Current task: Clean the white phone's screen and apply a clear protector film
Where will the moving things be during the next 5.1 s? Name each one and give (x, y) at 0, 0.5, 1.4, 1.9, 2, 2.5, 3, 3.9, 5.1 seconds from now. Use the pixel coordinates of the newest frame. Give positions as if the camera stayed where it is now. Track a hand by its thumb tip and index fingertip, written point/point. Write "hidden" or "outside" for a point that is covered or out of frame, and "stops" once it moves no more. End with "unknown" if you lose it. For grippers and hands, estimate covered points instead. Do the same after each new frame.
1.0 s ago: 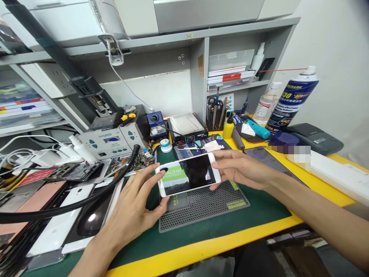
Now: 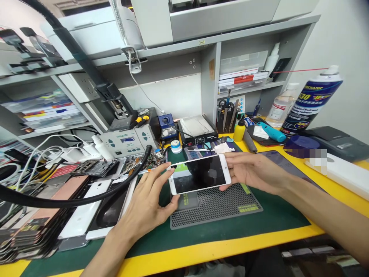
left hand: (173, 192)/(174, 170) (172, 191)/(174, 170) (173, 196)/(170, 167) (174, 193)/(162, 161) (175, 190)/(161, 159) (180, 180)/(179, 167) (176, 177)/(176, 165) (177, 180)/(175, 165) (176, 179)/(177, 167)
right hand: (223, 160)/(215, 162) (224, 153)/(214, 159) (223, 151)/(213, 150) (223, 149)/(215, 151) (222, 150)/(217, 153) (222, 153)/(214, 157) (226, 152)/(217, 159) (221, 178)/(205, 161) (220, 177)/(203, 161)

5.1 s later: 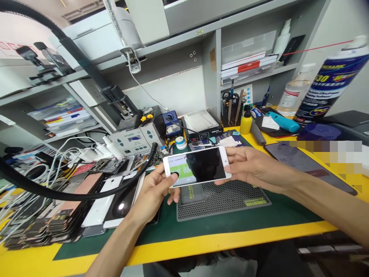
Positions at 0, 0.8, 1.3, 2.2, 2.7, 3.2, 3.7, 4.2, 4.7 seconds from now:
white smartphone: (197, 167) (197, 167) (197, 167) (197, 167) (197, 167) (197, 167) (197, 167) (191, 162) (191, 163)
left hand: (180, 174)/(181, 163) (179, 173)/(181, 163) (178, 173)/(180, 163) (178, 173)/(180, 162) (179, 174)/(180, 162) (178, 173)/(179, 161) (179, 173)/(179, 161) (174, 168)/(174, 160) (175, 168)/(173, 156)
right hand: (223, 170)/(206, 155) (221, 169)/(206, 154) (220, 168)/(205, 154) (220, 166)/(205, 152) (218, 166)/(203, 153) (219, 166)/(205, 153) (220, 166)/(205, 154) (211, 170)/(201, 155) (205, 166)/(203, 158)

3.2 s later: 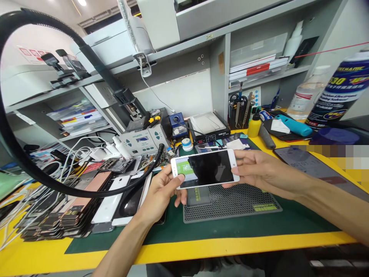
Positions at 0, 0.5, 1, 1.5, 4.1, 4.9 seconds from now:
white smartphone: (205, 169) (205, 169) (199, 164) (199, 165) (176, 168) (208, 162)
left hand: (186, 174)/(187, 163) (187, 174)/(187, 163) (182, 170)/(182, 162) (183, 170)/(181, 157) (142, 154)/(165, 156) (202, 171)/(200, 162)
right hand: (228, 169)/(213, 155) (229, 169)/(213, 156) (220, 173)/(209, 157) (214, 169)/(211, 160) (163, 99)/(166, 95) (226, 177)/(228, 158)

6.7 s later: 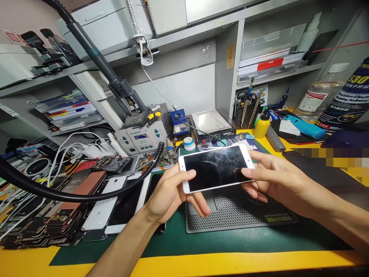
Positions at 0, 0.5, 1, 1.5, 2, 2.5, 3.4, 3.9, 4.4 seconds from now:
left hand: (195, 171)/(196, 172) (195, 171)/(195, 172) (195, 170)/(200, 172) (188, 185)/(202, 175) (189, 191)/(206, 173) (188, 193)/(204, 175) (184, 193)/(201, 180) (183, 190)/(201, 180) (203, 180)/(203, 177)

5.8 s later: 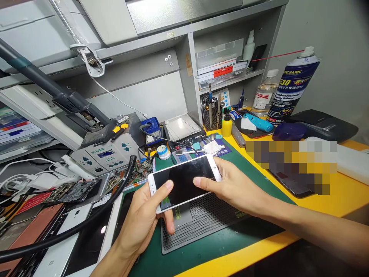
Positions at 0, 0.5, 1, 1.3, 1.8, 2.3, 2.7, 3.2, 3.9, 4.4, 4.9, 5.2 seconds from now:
left hand: (176, 179)/(174, 190) (176, 179)/(173, 192) (174, 179)/(173, 192) (174, 180)/(172, 192) (172, 180)/(169, 191) (174, 182)/(171, 192) (174, 182)/(170, 192) (174, 182)/(173, 189) (174, 182)/(171, 189) (173, 181)/(172, 191) (173, 183)/(171, 193) (172, 182)/(168, 194)
right hand: (194, 180)/(193, 168) (195, 181)/(193, 168) (193, 183)/(197, 172) (193, 185)/(198, 171) (203, 170)/(210, 175) (194, 178)/(201, 179) (193, 180)/(202, 179) (194, 178)/(205, 180) (194, 177)/(203, 179) (194, 177)/(199, 178) stops

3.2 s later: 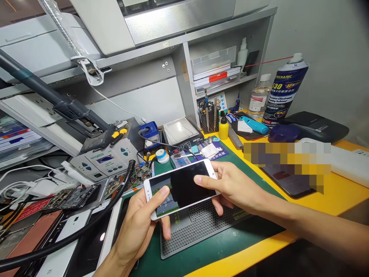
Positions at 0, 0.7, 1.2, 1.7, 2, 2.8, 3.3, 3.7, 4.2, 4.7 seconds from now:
left hand: (172, 186)/(171, 192) (171, 186)/(169, 193) (171, 185)/(170, 195) (170, 187)/(169, 196) (170, 186)/(166, 198) (153, 182)/(176, 187) (166, 184)/(168, 183) (175, 182)/(168, 182) (174, 183)/(166, 187) (174, 183)/(165, 189)
right hand: (191, 181)/(202, 183) (191, 181)/(200, 182) (191, 181)/(196, 181) (190, 183)/(197, 181) (189, 183)/(198, 182) (189, 182)/(201, 185) (186, 184)/(195, 184) (186, 186)/(191, 183) stops

